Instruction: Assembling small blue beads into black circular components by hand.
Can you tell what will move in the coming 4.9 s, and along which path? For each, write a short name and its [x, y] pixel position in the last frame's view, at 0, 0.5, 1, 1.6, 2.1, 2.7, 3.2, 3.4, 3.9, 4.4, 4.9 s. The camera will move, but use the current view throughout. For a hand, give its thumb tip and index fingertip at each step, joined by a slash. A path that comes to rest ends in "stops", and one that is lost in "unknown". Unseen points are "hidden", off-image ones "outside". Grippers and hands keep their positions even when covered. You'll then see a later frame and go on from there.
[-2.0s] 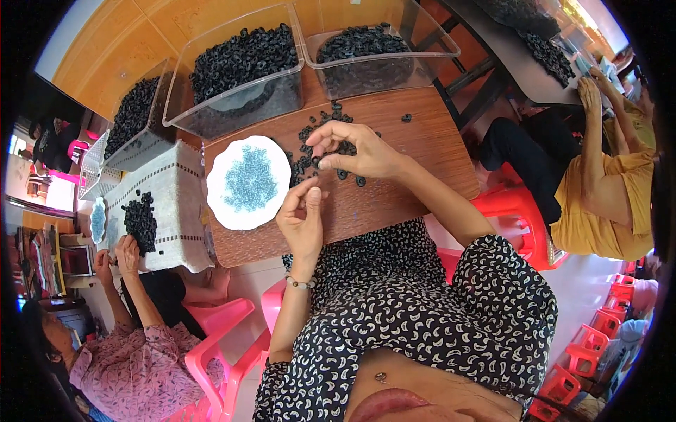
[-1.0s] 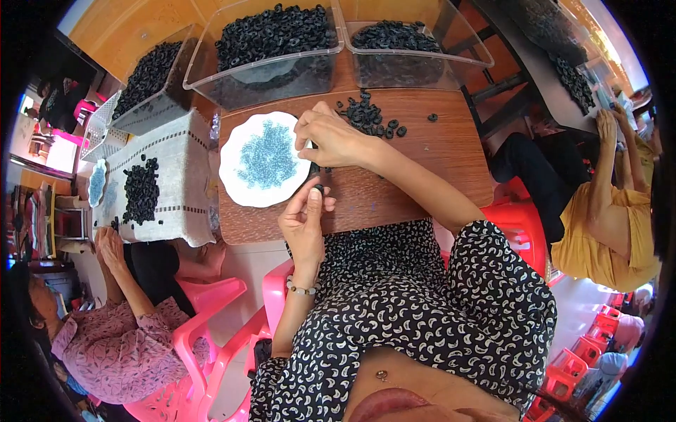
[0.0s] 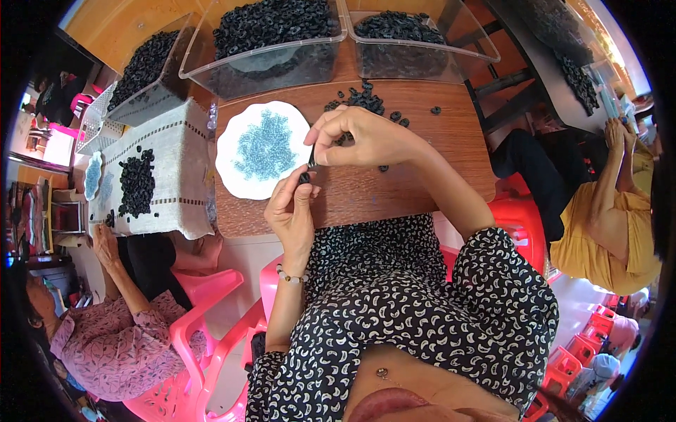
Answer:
black oval plastic housing: [304, 178] [330, 181] [333, 182] [331, 180] [333, 171] [342, 170] [343, 170] [342, 171] [352, 174] [356, 179] [357, 183]
small black plastic insert: hidden hidden hidden hidden [348, 158] [353, 161] [361, 148] [363, 149] [365, 163] [362, 175] [361, 181]
tiny blue bead: [312, 161] [333, 174] hidden hidden hidden hidden hidden hidden hidden hidden hidden
left hand: [305, 181]/[301, 164] [335, 186]/[329, 169] [338, 186]/[333, 170] [336, 184]/[334, 171] [338, 177]/[334, 160] [349, 176]/[347, 159] [349, 176]/[345, 159] [348, 176]/[344, 161] [358, 180]/[354, 163] [363, 184]/[358, 167] [363, 187]/[360, 169]
right hand: [320, 162]/[324, 162] [340, 178]/[345, 175] [339, 104]/[339, 104] [330, 106]/[331, 104] [353, 153]/[341, 150] [366, 160]/[353, 160] [360, 154]/[353, 153] [367, 151]/[357, 147] [373, 163]/[368, 162] [370, 176]/[368, 176] [368, 179]/[371, 178]

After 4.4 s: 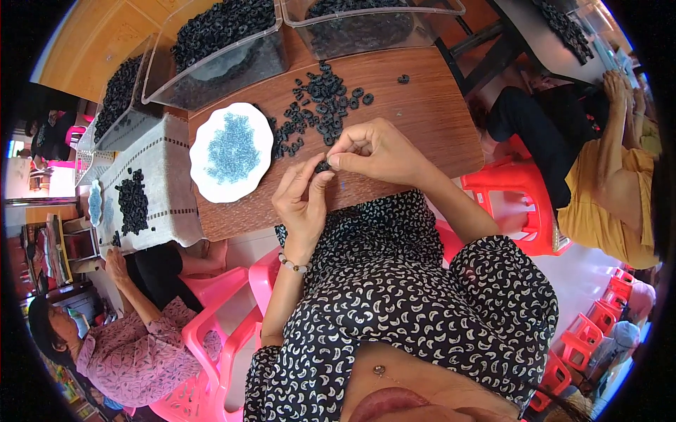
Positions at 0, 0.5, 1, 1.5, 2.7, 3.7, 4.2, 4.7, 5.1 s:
black oval plastic housing: [321, 167] [324, 170] [325, 171] [327, 165] [331, 164] outside hidden hidden hidden
black oval plastic housing: hidden hidden hidden hidden hidden hidden hidden [315, 104] [312, 158]
left hand: [330, 172]/[321, 154] [332, 174]/[326, 156] [326, 174]/[325, 160] [333, 171]/[328, 154] [338, 174]/[325, 155] [330, 165]/[325, 174] [331, 165]/[326, 174] [314, 160]/[317, 162] [309, 164]/[312, 147]
right hand: [333, 162]/[334, 161] [334, 165]/[338, 163] [333, 167]/[341, 166] [341, 144]/[339, 155] [341, 135]/[328, 172] outside [319, 95]/[324, 76] [321, 115]/[318, 96] [322, 169]/[310, 150]

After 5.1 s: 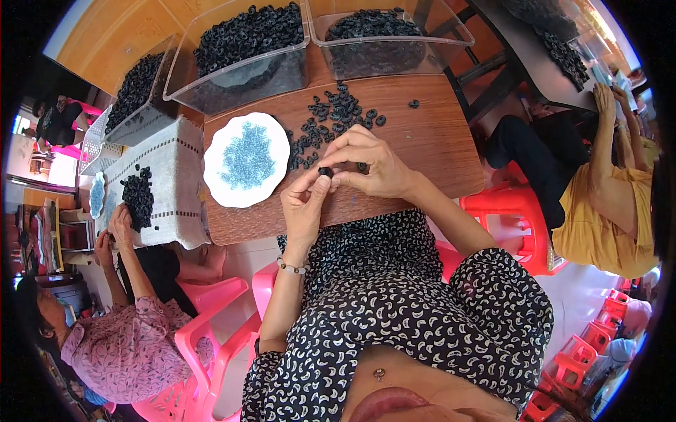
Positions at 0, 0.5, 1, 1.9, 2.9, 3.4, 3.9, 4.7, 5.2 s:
black oval plastic housing: [325, 172] [315, 184] [323, 185] [327, 187] [235, 160] [236, 159] [263, 162] [311, 168] [324, 175]
tiny blue bead: hidden hidden hidden hidden [246, 146] [246, 147] [247, 145] [316, 162] [331, 170]
left hand: [322, 177]/[325, 162] [322, 189]/[316, 174] [333, 191]/[324, 175] [336, 192]/[328, 177] [243, 161]/[239, 150] [245, 153]/[245, 154] [234, 151]/[240, 152] [320, 176]/[310, 156] [335, 183]/[324, 164]
right hand: [334, 183]/[325, 164] [323, 136]/[319, 130] [276, 129]/[269, 125] [254, 136]/[251, 131] [247, 147]/[253, 153] [250, 156]/[261, 159] [251, 151]/[252, 148] [322, 162]/[323, 161] [337, 171]/[342, 167]

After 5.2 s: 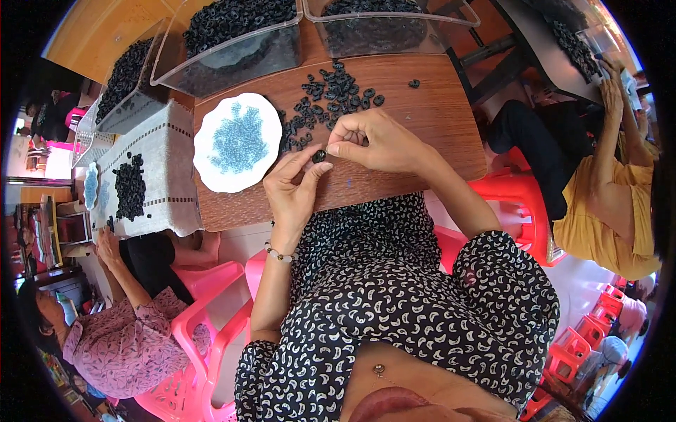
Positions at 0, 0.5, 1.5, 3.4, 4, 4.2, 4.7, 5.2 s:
black oval plastic housing: [318, 156] [328, 167] [325, 167] [339, 173] stops
tiny blue bead: [325, 151] [330, 165] hidden hidden hidden hidden hidden hidden
left hand: [330, 165]/[319, 145] [339, 175]/[330, 157] [337, 174]/[327, 158] [342, 177]/[339, 161] stops
right hand: [332, 152]/[337, 148] [335, 163]/[339, 155] [328, 129]/[330, 127] [351, 172]/[357, 171] stops

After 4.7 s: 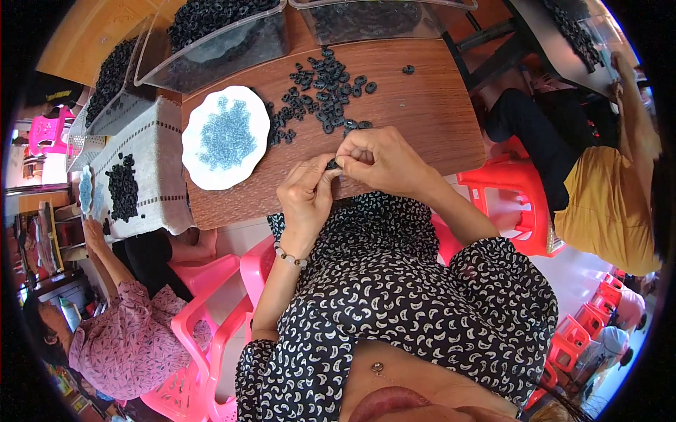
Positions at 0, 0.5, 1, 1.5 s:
black oval plastic housing: [332, 165] [330, 165] [333, 153] [336, 152]
small black plastic insert: [336, 162] [336, 163] [339, 151] [341, 150]
left hand: [333, 169]/[332, 155] [332, 170]/[330, 155] [334, 158]/[335, 142] [339, 156]/[338, 141]

